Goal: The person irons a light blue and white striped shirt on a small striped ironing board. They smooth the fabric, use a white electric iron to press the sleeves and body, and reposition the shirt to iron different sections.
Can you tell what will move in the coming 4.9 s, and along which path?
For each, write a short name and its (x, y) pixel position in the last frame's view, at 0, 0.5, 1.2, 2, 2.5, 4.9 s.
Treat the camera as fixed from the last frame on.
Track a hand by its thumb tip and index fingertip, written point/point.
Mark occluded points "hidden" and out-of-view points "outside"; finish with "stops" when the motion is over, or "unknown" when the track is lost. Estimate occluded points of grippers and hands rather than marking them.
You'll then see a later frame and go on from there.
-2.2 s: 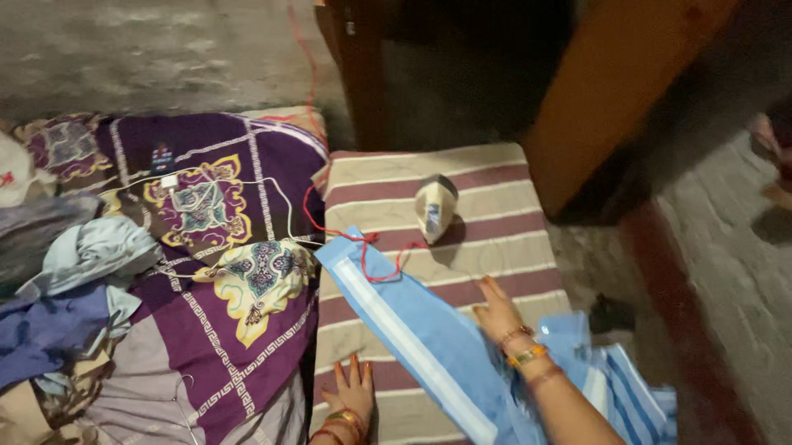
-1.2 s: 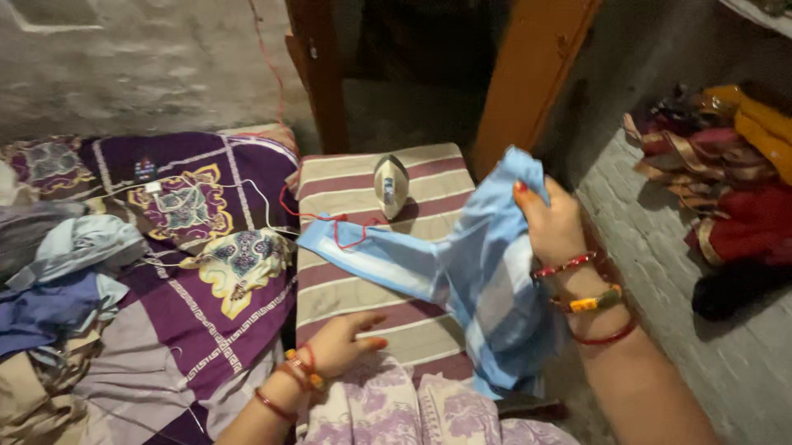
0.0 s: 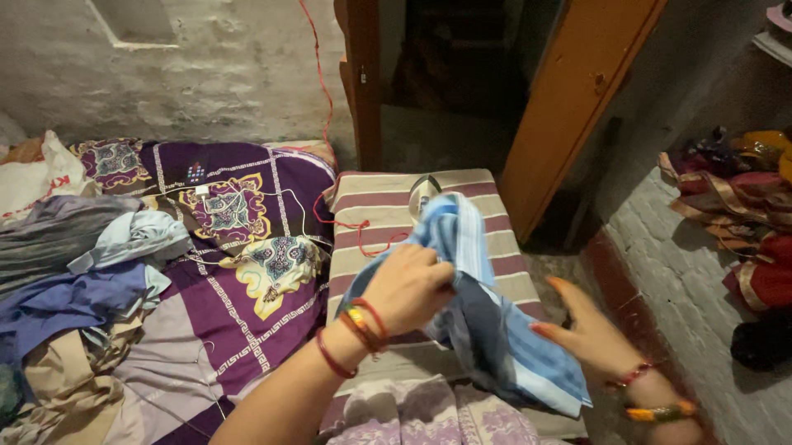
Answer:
light blue striped shirt: (483, 309) (493, 309) (488, 297) (479, 315) (481, 334) (553, 311)
left hand: (451, 295)/(442, 283) (448, 309)/(435, 254) (424, 262)/(430, 256) (431, 278)/(441, 266) (446, 340)/(459, 325) (331, 310)/(327, 303)
right hand: (543, 329)/(559, 284) (533, 313)/(521, 293) (528, 296)/(512, 279) (512, 315)/(501, 301) (505, 325)/(489, 315) (631, 216)/(652, 196)

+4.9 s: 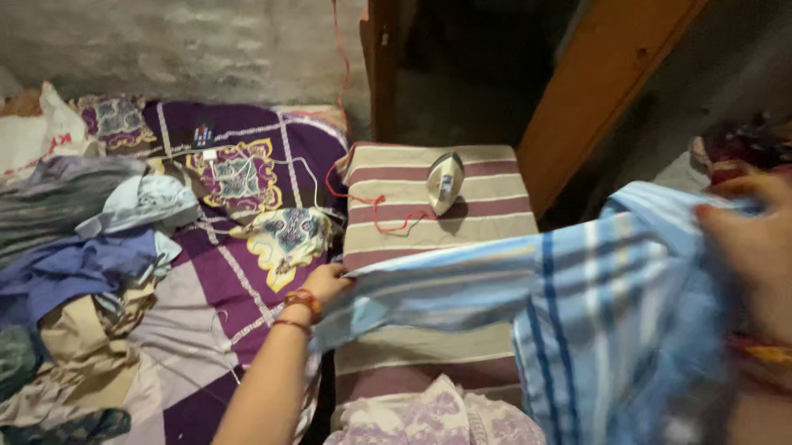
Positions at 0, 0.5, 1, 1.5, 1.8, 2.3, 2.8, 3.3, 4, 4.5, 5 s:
light blue striped shirt: (594, 303) (511, 285) (513, 258) (509, 253) (502, 249) (492, 248) (495, 219) (465, 238) stops
white electric iron: (444, 183) (444, 183) (444, 183) (444, 183) (444, 183) (444, 183) (444, 183) (451, 175) (475, 306) (458, 287) (462, 280)
left hand: (354, 282)/(350, 274) (336, 305)/(323, 315) (318, 289)/(317, 291) (348, 306)/(346, 300) (334, 285)/(327, 282) (395, 285)/(383, 262) (395, 285)/(384, 264) (395, 282)/(383, 261) (387, 277)/(379, 257) stops
right hand: (699, 209)/(726, 188) (549, 285)/(585, 265) (498, 319)/(494, 300) (541, 307)/(542, 294) (532, 260)/(539, 246) (538, 252)/(540, 242) (439, 203)/(456, 190) (440, 177)/(444, 169) (466, 278)/(471, 278) (452, 259)/(463, 257) (457, 253)/(471, 248)

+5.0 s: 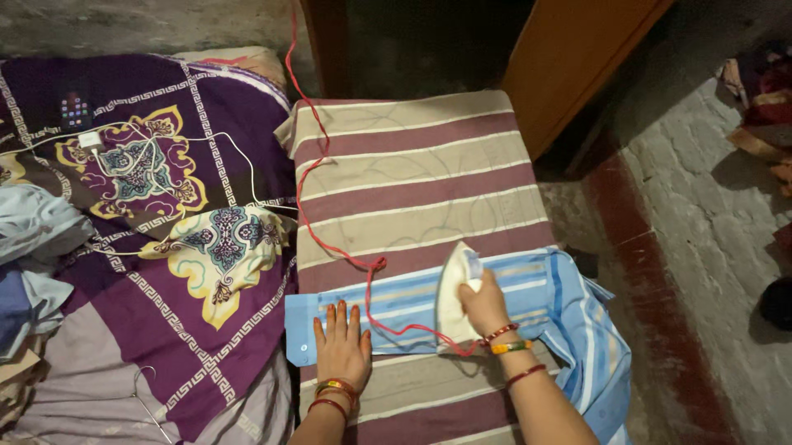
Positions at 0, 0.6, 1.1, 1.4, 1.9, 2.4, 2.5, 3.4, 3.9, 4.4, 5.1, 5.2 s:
white electric iron: (460, 297) (509, 304) (508, 300) (443, 327) (380, 356) (433, 330) (454, 326) (464, 301) (427, 316) (450, 329) (488, 328) (472, 342)
left hand: (367, 333)/(354, 307) (364, 333)/(352, 306) (364, 334)/(351, 306) (369, 334)/(355, 307) (331, 366)/(316, 347) (332, 368)/(317, 346) (333, 366)/(317, 344) (331, 368)/(316, 346) (353, 375)/(340, 347) (352, 371)/(343, 344) stops
right hand: (461, 287)/(476, 275) (510, 293)/(527, 294) (516, 283)/(532, 284) (447, 317)/(454, 310) (379, 345)/(385, 330) (434, 315)/(447, 304) (459, 306)/(470, 300) (465, 290)/(484, 283) (426, 309)/(444, 302) (454, 319)/(474, 309) (484, 324)/(507, 319) (468, 337)/(493, 323)

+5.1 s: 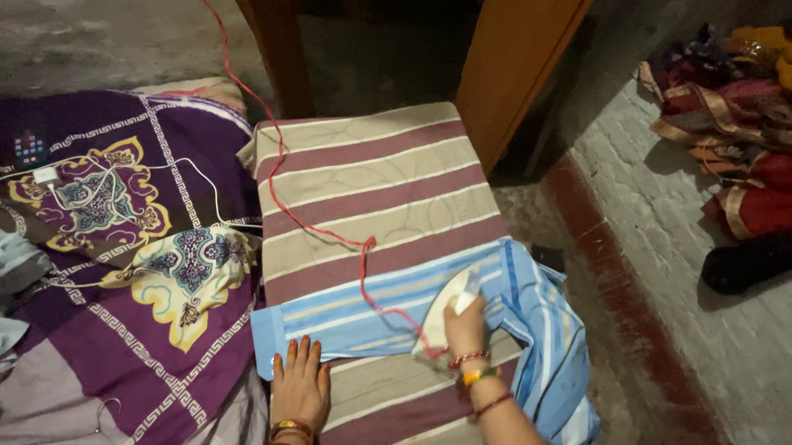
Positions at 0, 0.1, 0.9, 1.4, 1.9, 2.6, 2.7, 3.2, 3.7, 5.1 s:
white electric iron: (449, 311) (435, 326) (436, 297) (419, 321) (432, 304) (463, 292) (454, 313) (375, 320) (439, 336) (417, 320)
left hand: (325, 368)/(314, 343) (326, 368)/(316, 343) (322, 369)/(313, 344) (328, 365)/(318, 340) (326, 366)/(315, 341) (322, 363)/(310, 338) (323, 360)/(312, 335) (321, 325)/(316, 299) (333, 328)/(326, 298) (333, 330)/(324, 302)
right hand: (447, 310)/(468, 304) (433, 324)/(455, 308) (434, 296)/(451, 282) (414, 328)/(436, 305) (427, 303)/(450, 289) (460, 291)/(481, 283) (451, 313)/(472, 306) (374, 323)/(392, 303) (437, 336)/(461, 322) (416, 314)/(444, 299)

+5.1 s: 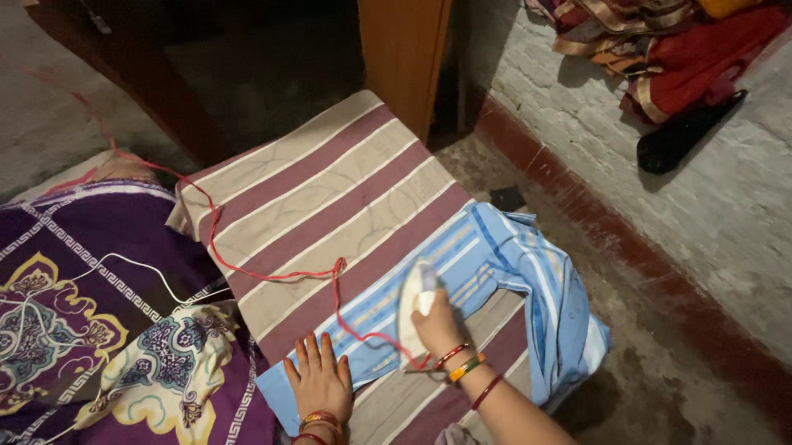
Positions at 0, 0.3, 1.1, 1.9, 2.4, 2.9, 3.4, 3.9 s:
white electric iron: (418, 311) (409, 289) (393, 319) (358, 370) (428, 294) (437, 287) (430, 274) (427, 306)
left hand: (342, 359)/(322, 335) (338, 358)/(317, 335) (324, 362)/(305, 337) (327, 372)/(301, 333) (326, 375)/(299, 336) (352, 377)/(330, 341) (356, 375)/(341, 340) (359, 373)/(343, 337)
right hand: (415, 307)/(434, 281) (407, 285)/(427, 265) (397, 313)/(413, 295) (377, 361)/(385, 331) (434, 286)/(453, 270) (444, 276)/(462, 263) (437, 268)/(455, 253) (433, 296)/(453, 278)

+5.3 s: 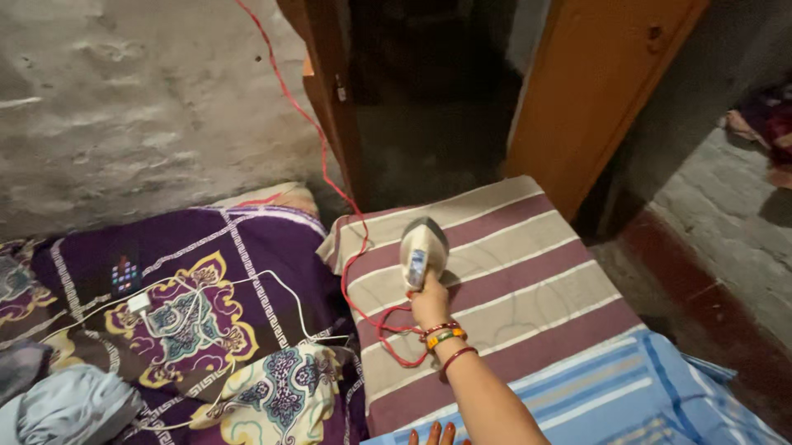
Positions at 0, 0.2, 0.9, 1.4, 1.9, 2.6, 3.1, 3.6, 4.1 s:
light blue striped shirt: (619, 402) (619, 402) (619, 402) (664, 403) outside hidden hidden hidden (568, 440)
white electric iron: (422, 253) (424, 256) (452, 264) stops
left hand: (473, 430)/(463, 421) (472, 433)/(465, 425) (456, 437)/(464, 420) outside/(452, 413) outside outside (514, 421)/(530, 363) outside/(444, 413) outside/(458, 433)
right hand: (417, 289)/(415, 276) (416, 289)/(417, 287) (482, 316)/(491, 293) outside outside outside unknown

